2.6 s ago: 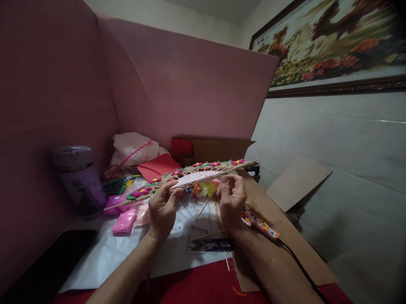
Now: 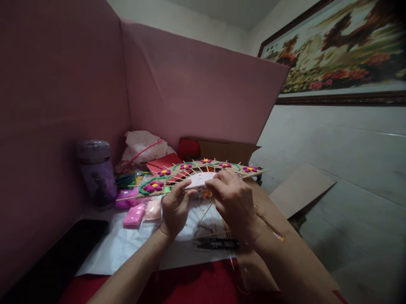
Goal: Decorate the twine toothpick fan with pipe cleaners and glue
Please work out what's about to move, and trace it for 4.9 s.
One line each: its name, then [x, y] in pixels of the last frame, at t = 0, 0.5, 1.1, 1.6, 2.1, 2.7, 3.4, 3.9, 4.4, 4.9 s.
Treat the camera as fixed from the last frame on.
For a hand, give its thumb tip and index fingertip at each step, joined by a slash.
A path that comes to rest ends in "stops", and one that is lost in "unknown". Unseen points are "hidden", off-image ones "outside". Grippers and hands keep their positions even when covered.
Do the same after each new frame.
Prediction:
twine toothpick fan with flowers: [199, 172] [201, 171] [201, 172] [197, 171] [201, 171] [203, 173] [197, 175] [197, 172] [191, 172] [190, 171]
dark blue thread snips: [219, 243] [219, 243] [219, 243] [219, 243] [219, 243] [219, 243] [219, 243] [219, 243] [219, 243] [211, 243]
left hand: [193, 192]/[191, 182] [191, 190]/[188, 182] [189, 188]/[187, 181] [186, 184]/[184, 179] [186, 187]/[189, 179] [191, 186]/[192, 196] [182, 177]/[194, 184] [181, 179]/[188, 182] [179, 178]/[183, 184] [177, 178]/[182, 179]
right hand: [210, 185]/[207, 186] [239, 174]/[235, 173] [240, 189]/[239, 200] [251, 179]/[248, 184] [213, 179]/[217, 188] [215, 179]/[219, 188] [211, 182]/[212, 193] [207, 207]/[210, 216] [233, 227]/[233, 232] [226, 253]/[219, 249]

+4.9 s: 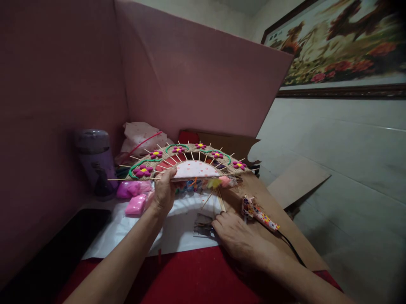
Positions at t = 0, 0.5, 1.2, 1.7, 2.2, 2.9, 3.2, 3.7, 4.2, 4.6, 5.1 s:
twine toothpick fan with flowers: [190, 161] [196, 164] [197, 164] [197, 164] [200, 163] [201, 165] [199, 164] stops
dark blue thread snips: [211, 230] [214, 203] [212, 200] [210, 199] [209, 197] [205, 195] [205, 196] [206, 195] [212, 195] [209, 188] [207, 186]
right hand: [225, 239]/[218, 235] [215, 197]/[206, 208] [212, 191]/[202, 204] [211, 188]/[200, 204] [210, 190]/[199, 202] [206, 189]/[196, 201] [206, 189]/[196, 201] [206, 189]/[199, 201] [209, 199]/[205, 196] [211, 196]/[212, 183] [207, 193]/[209, 184]

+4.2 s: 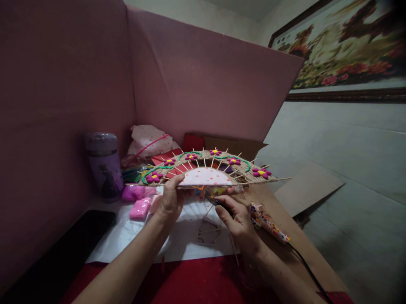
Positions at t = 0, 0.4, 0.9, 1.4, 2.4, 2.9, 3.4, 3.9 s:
twine toothpick fan with flowers: [204, 167] [203, 167] [204, 167] [202, 167] [202, 167] [199, 169] [194, 167] [194, 162]
dark blue thread snips: [220, 203] [217, 196] [215, 193] [213, 191] [209, 202] [215, 203] [215, 204] hidden
right hand: [216, 206]/[211, 202] [217, 203]/[218, 189] [213, 200]/[216, 190] [212, 197]/[215, 188] [210, 208]/[209, 199] [218, 209]/[218, 200] [221, 209]/[221, 208] [198, 198]/[199, 203]

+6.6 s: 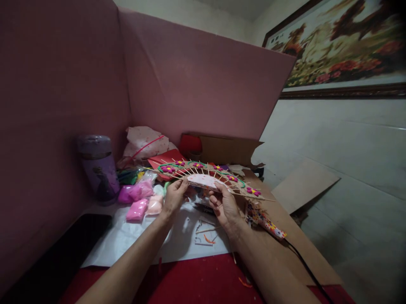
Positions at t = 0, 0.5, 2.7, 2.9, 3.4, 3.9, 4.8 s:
twine toothpick fan with flowers: [204, 176] [205, 173] [199, 168] [201, 169] [196, 170] [193, 170] [181, 146]
right hand: [216, 182]/[215, 186] [220, 180]/[219, 184] [225, 178]/[222, 183] [226, 178]/[223, 185] [223, 180]/[221, 187] [222, 180]/[217, 186] [264, 220]/[255, 208]

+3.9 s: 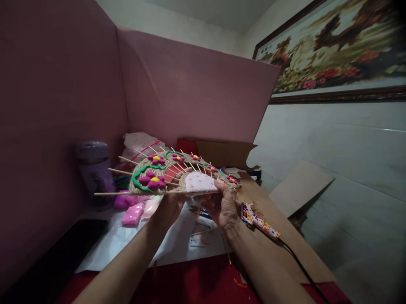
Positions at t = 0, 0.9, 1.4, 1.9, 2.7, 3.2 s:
twine toothpick fan with flowers: [187, 173] [175, 151] [182, 147] [190, 149] [213, 169] [213, 175]
floral patterned hot glue gun: [259, 221] [255, 218] [278, 208] [313, 184] [294, 177] [283, 174]
left hand: [192, 184]/[193, 174] [182, 152]/[179, 150] [191, 154]/[186, 152] [198, 149]/[191, 153] [226, 171]/[217, 171] [225, 175]/[219, 177]
right hand: [215, 181]/[211, 188] [259, 221]/[250, 209] [273, 216]/[270, 216] [280, 193]/[278, 202] [255, 176]/[252, 173] [248, 173]/[249, 168]

